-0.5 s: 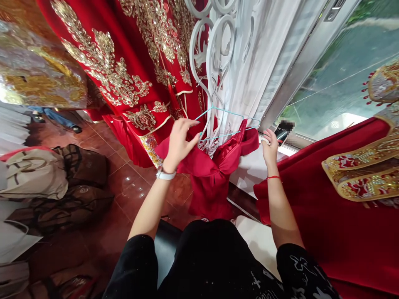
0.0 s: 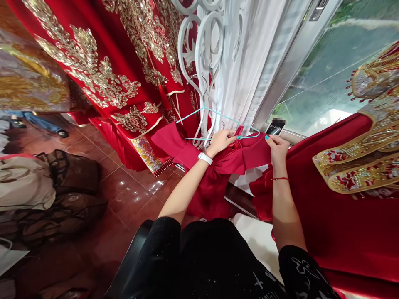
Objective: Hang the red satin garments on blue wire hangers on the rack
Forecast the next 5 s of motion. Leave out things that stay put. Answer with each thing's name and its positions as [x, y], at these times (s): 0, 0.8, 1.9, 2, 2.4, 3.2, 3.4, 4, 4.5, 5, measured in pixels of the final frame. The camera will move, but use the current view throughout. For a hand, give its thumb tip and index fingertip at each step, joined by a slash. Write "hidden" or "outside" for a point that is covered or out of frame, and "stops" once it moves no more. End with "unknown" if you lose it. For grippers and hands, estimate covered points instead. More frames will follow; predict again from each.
red satin dress: [215, 173] [211, 173] [202, 175] [202, 175] [201, 173] [202, 182] [202, 183] [206, 188] [207, 185] [204, 186]
blue wire hanger: [211, 125] [207, 126] [206, 125] [206, 126] [206, 127] [202, 123] [203, 124] [206, 126] [204, 124] [200, 126]
left hand: [237, 136]/[234, 142] [227, 133]/[234, 129] [171, 135]/[169, 129] [170, 136]/[169, 130] [151, 133]/[154, 129] [157, 155]/[162, 151] [159, 156]/[161, 155] [158, 163]/[162, 163] [159, 163]/[160, 170] [159, 164]/[160, 162]
right hand: [264, 136]/[263, 138] [227, 131]/[232, 124] [238, 128]/[234, 121] [237, 127]/[235, 123] [243, 122]/[241, 119] [243, 144]/[242, 146] unknown

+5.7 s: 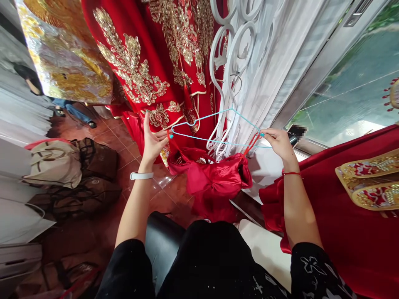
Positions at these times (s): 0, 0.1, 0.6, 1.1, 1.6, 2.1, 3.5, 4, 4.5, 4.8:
red satin dress: [213, 181] [214, 181] [219, 180] [219, 180] [216, 184] [215, 178] [218, 174] [223, 176] [224, 174] [221, 173]
blue wire hanger: [221, 128] [223, 127] [224, 127] [224, 127] [222, 127] [223, 128] [229, 125] stops
left hand: [174, 133]/[153, 113] [173, 130]/[154, 110] [193, 132]/[195, 118] [195, 169]/[200, 170] [193, 171]/[191, 170] [177, 149]/[169, 146] [199, 139]/[199, 135] [196, 137]/[197, 135] [199, 139]/[198, 138] [197, 140]/[193, 132]
right hand: [259, 133]/[256, 136] [260, 133]/[257, 135] [255, 132]/[250, 133] [225, 143]/[219, 137] [195, 144]/[193, 142] [199, 146]/[196, 146] [249, 164]/[253, 159] [284, 147]/[284, 145] [267, 129]/[268, 128] [265, 132]/[265, 123]

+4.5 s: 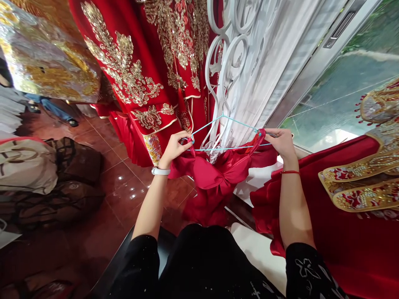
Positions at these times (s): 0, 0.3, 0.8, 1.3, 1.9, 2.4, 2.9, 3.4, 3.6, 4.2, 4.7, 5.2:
red satin dress: [217, 179] [214, 178] [204, 175] [205, 174] [209, 175] [217, 180] [220, 180] [218, 181] [219, 182] [212, 178] [208, 177] [208, 177]
left hand: [192, 143]/[191, 142] [190, 144]/[187, 136] [174, 153]/[174, 154] [181, 138]/[182, 138] [196, 143]/[195, 131] [244, 146]/[242, 144] [249, 149]/[246, 148] [249, 145]/[247, 147] [245, 144]/[245, 145] [211, 147]/[216, 137] [182, 139]/[182, 130] [164, 139]/[166, 130]
right hand: [258, 135]/[259, 134] [257, 138]/[256, 129] [185, 142]/[184, 142] [190, 146]/[188, 147] [257, 148]/[262, 141] [265, 149]/[266, 151] [273, 137]/[273, 139] [257, 131]/[256, 132] [244, 143]/[246, 131] [245, 140]/[249, 129] [201, 146]/[198, 144] [204, 148]/[201, 149]

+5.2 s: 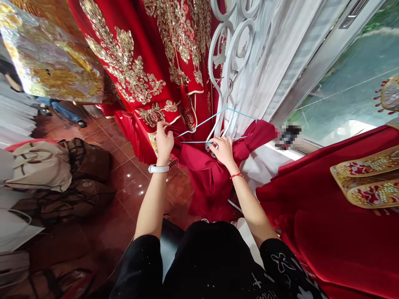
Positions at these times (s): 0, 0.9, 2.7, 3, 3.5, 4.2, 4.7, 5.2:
red satin dress: [213, 174] [209, 184] [213, 191] [213, 191] [213, 195] [214, 194] [212, 189] [212, 186]
blue wire hanger: [224, 127] [200, 128] [210, 121] [210, 121] [210, 121] [210, 121] [217, 129] [225, 130]
left hand: [168, 136]/[170, 127] [174, 165]/[176, 169] [184, 174]/[185, 182] [179, 172]/[181, 175] [185, 174]/[187, 176] [185, 169]/[185, 165] [181, 168]/[171, 170] [176, 165]/[165, 160]
right hand: [209, 144]/[206, 145] [199, 143]/[193, 140] [247, 157]/[244, 161] [253, 170]/[250, 168] [248, 187]/[244, 188] [247, 177]/[246, 175] [223, 146]/[221, 141] [235, 145]/[236, 148]

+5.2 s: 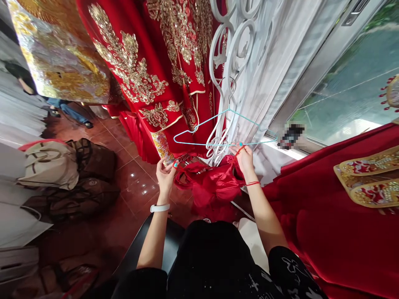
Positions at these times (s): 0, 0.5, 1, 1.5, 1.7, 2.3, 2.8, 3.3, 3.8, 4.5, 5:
red satin dress: [213, 184] [214, 183] [214, 181] [215, 180] [215, 180] [224, 180] [225, 180] [221, 179] [217, 180] [213, 183] [211, 183]
left hand: [179, 163]/[168, 158] [180, 143]/[154, 130] [186, 137]/[166, 117] [189, 130]/[187, 115] [196, 138]/[198, 132] [194, 135]/[197, 137] [193, 135]/[195, 137] [196, 138]/[197, 135] [196, 176]/[197, 173] [187, 162]/[182, 169] [174, 155]/[174, 152]
right hand: [237, 144]/[238, 147] [242, 142]/[242, 146] [239, 144]/[239, 146] [237, 143]/[238, 146] [237, 142]/[238, 145] [284, 150]/[282, 152] [276, 137]/[279, 140] [269, 135]/[268, 132] [210, 149]/[203, 142] [191, 141]/[191, 143] [196, 147]/[195, 149]

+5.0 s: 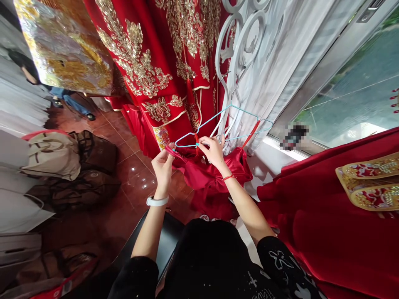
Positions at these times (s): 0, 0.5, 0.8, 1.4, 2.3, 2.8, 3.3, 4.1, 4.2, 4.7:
red satin dress: [211, 180] [213, 176] [216, 176] [218, 174] [224, 170] [222, 171] [216, 167] [212, 167] [211, 167] [216, 166]
left hand: [175, 150]/[176, 147] [200, 140]/[199, 138] [199, 142]/[198, 136] [201, 137]/[198, 138] [198, 137]/[194, 137] [198, 136]/[195, 137] [189, 146]/[187, 142] [184, 141]/[181, 145] [190, 137]/[182, 144] [206, 136]/[198, 138]
right hand: [197, 144]/[197, 145] [200, 144]/[198, 145] [215, 145]/[212, 142] [267, 166]/[266, 167] [282, 127]/[283, 126] [265, 132]/[266, 128] [206, 137]/[202, 127] [198, 138]/[196, 139] [198, 139]/[196, 140] [229, 144]/[227, 136]

